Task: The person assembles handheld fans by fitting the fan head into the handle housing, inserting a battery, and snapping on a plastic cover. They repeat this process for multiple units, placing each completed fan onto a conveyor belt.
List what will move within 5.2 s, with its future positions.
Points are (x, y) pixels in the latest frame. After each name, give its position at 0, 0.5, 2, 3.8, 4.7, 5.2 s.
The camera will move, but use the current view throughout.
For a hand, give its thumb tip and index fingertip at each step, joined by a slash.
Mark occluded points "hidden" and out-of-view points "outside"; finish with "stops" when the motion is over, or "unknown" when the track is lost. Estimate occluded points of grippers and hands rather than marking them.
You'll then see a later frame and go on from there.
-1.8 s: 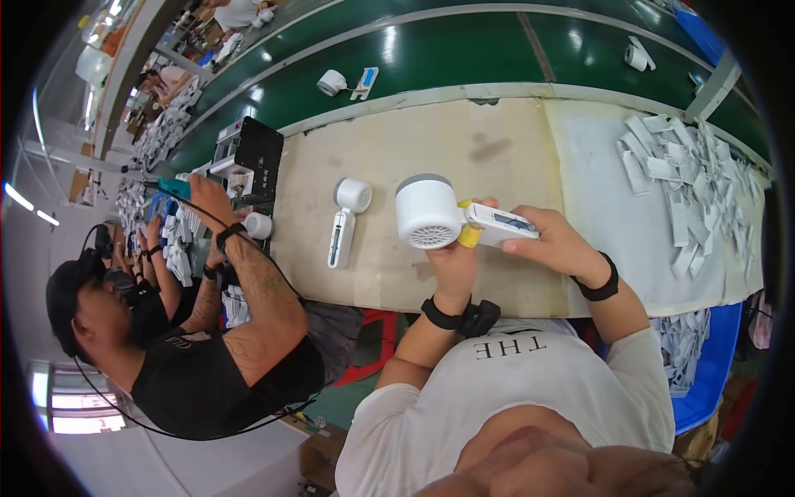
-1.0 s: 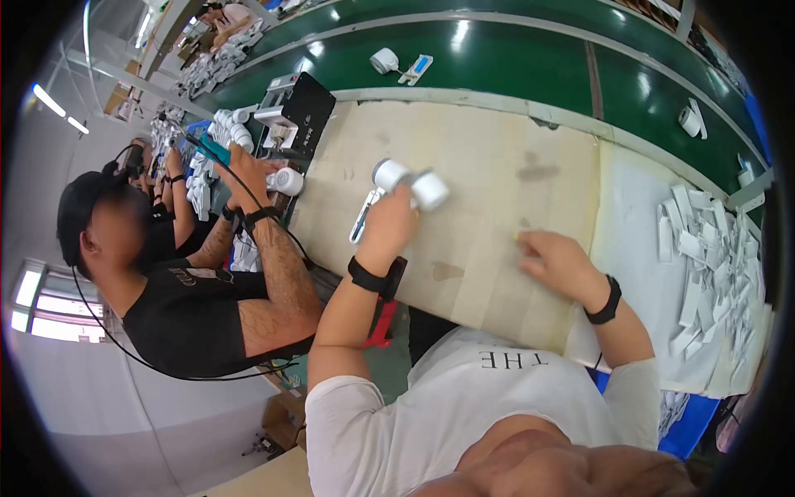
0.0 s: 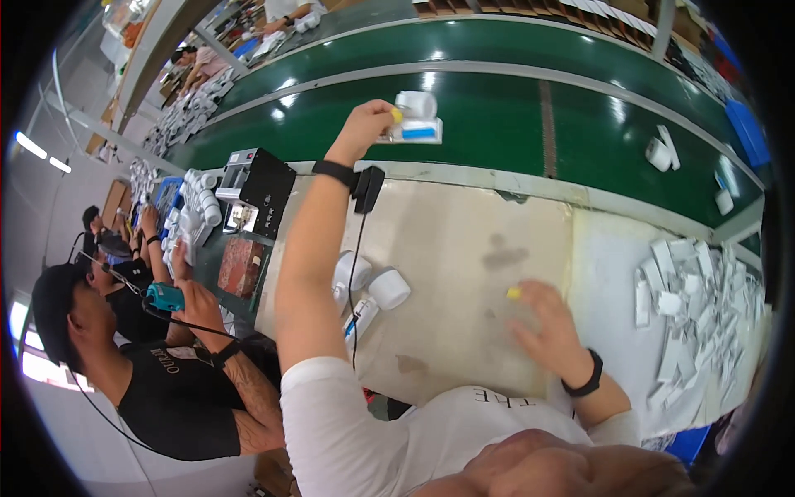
white handheld fan: (416, 117) (513, 376) (508, 404) (505, 357) (477, 345) (455, 349)
white plastic handle cover: hidden hidden hidden hidden (521, 345) (501, 342)
left hand: (391, 118)/(395, 117) (495, 286)/(512, 274) (511, 353)/(516, 338) (494, 325)/(511, 316) (485, 311)/(492, 287) (476, 321)/(477, 292)
right hand: (515, 326)/(519, 293) (532, 336)/(540, 272) (565, 330)/(569, 325) (670, 307)/(663, 280) (537, 350)/(542, 319) (514, 349)/(514, 322)

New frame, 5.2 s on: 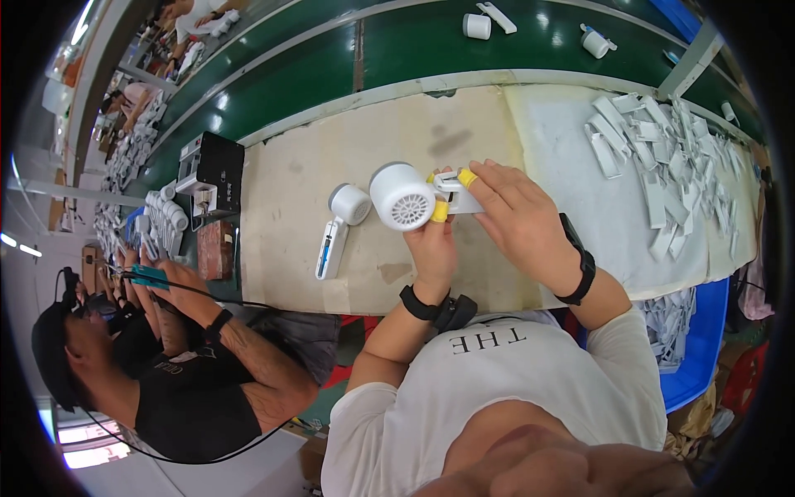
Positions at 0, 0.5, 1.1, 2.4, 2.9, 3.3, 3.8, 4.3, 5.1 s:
white handheld fan: (420, 198) (421, 204) (405, 188) (308, 200) stops
white handheld fan: (483, 24) (483, 24) (483, 24) (427, 79) (461, 192) (466, 217) (492, 210) (495, 221) (519, 231)
white plastic handle cover: (470, 200) (458, 190) (464, 209) (309, 232) stops
left hand: (442, 198)/(435, 173) (448, 195)/(431, 172) (429, 194)/(424, 170) (403, 139)/(423, 131) (441, 176)/(464, 172) (431, 191)/(469, 200) (461, 213)/(469, 198) (478, 237)/(474, 217) (483, 242)/(490, 237)
right hand: (489, 215)/(475, 178) (477, 205)/(468, 168) (484, 225)/(488, 214) (456, 92)/(445, 70) (493, 241)/(468, 225) (496, 241)/(505, 177) (530, 203)/(533, 186) (535, 221)/(516, 166) (525, 201)/(508, 179)

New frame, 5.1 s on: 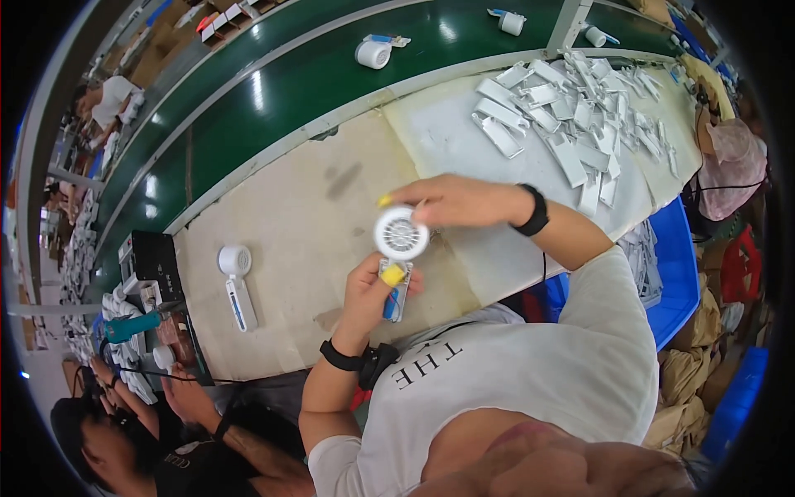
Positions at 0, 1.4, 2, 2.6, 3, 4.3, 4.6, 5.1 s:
white handheld fan: (399, 252) (317, 250) (335, 250) (308, 248) (308, 249) (316, 250) (314, 253) (286, 262)
white plastic handle cover: hidden (390, 259) (389, 194) (380, 254) (383, 255) (364, 242) (362, 242) (346, 248)
left hand: (394, 266)/(401, 258) (352, 244)/(339, 221) (365, 245)/(348, 224) (333, 245)/(324, 222) (337, 247)/(326, 223) (337, 252)/(331, 229) (342, 244)/(331, 229) (309, 255)/(298, 232)
right hand: (416, 215)/(397, 198) (403, 263)/(371, 241) (386, 233)/(369, 191) (388, 266)/(354, 235) (392, 264)/(358, 237) (375, 251)/(344, 215) (363, 251)/(333, 220) (374, 247)/(376, 238)

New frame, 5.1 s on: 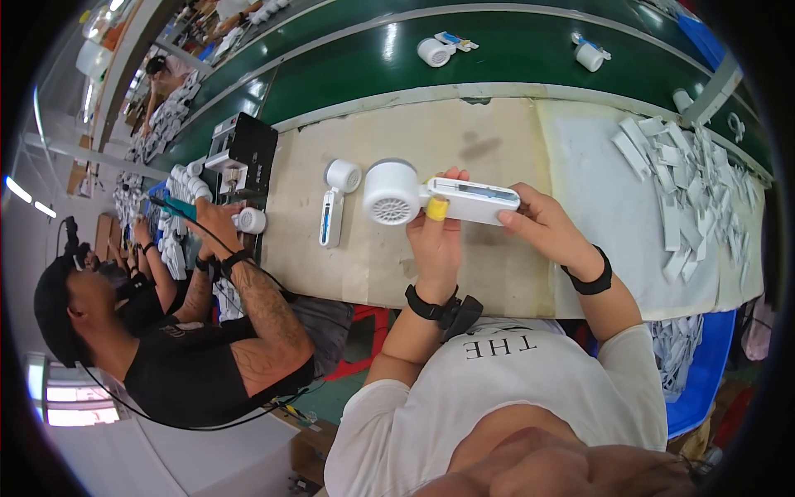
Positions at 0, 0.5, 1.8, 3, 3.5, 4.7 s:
white handheld fan: (417, 195) (440, 173) (376, 172) stops
white handheld fan: (439, 50) (439, 50) (447, 114) (522, 210) (518, 218) (452, 178)
white plastic handle cover: (473, 209) (505, 208) (368, 205) stops
left hand: (442, 198)/(438, 173) (461, 191)/(461, 158) (456, 164)/(405, 133) (512, 238)/(504, 216) (503, 244)/(506, 237) (462, 190)/(463, 169)
right hand: (502, 220)/(503, 213) (509, 239)/(527, 218) (457, 92)/(455, 83) (555, 224)/(535, 155) (532, 222)/(518, 179) (587, 213)/(595, 182)

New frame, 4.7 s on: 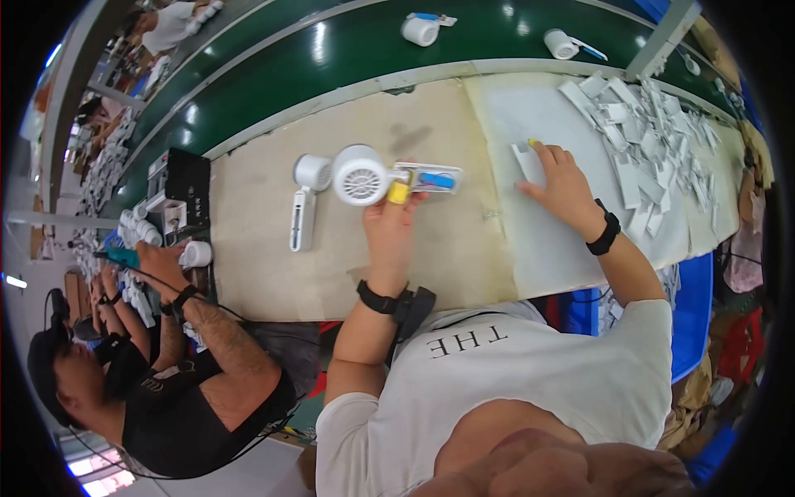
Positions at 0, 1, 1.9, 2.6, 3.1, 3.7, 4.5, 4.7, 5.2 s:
white handheld fan: (383, 178) (384, 194) (366, 194) (353, 160) (290, 191) stops
white handheld fan: (424, 27) (424, 27) (424, 27) (424, 27) (362, 50) (392, 135) (465, 174) (469, 170) (445, 181)
white plastic handle cover: (529, 165) (444, 218) (422, 196) (400, 189) (342, 206) (286, 226) stops
left hand: (397, 186)/(395, 165) (409, 206)/(398, 174) (388, 195)/(380, 174) (357, 170)/(348, 150) (302, 206)/(273, 194) (414, 168)/(395, 140) (450, 192)/(451, 181) (451, 186)/(448, 180) (460, 210)/(447, 184)
right hand: (533, 182)/(537, 150) (463, 229)/(432, 194) (439, 206)/(422, 165) (426, 200)/(432, 184) (379, 58)/(353, 47) (442, 108)/(423, 108) (495, 181)/(483, 110) (491, 170)/(495, 102) (495, 194)/(460, 125)

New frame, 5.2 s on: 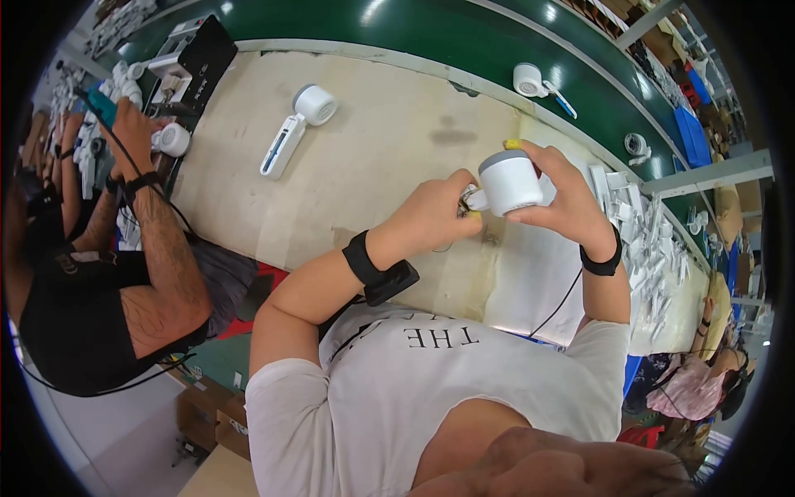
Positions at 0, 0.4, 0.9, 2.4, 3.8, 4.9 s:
white handheld fan: (494, 189) (539, 194) (527, 188) (482, 156) (476, 158) (474, 140)
white plastic handle cover: hidden hidden hidden (607, 253) (484, 200) (464, 184)
left hand: (474, 220)/(469, 191) (458, 218)/(453, 198) (465, 220)/(461, 199) (443, 176)/(455, 168) (441, 178)/(448, 158) (446, 162)/(434, 130)
right hand: (515, 222)/(517, 149) (503, 230)/(505, 153) (508, 226)/(512, 150) (600, 263)/(621, 248) (485, 219)/(503, 167) (478, 195)/(465, 189)

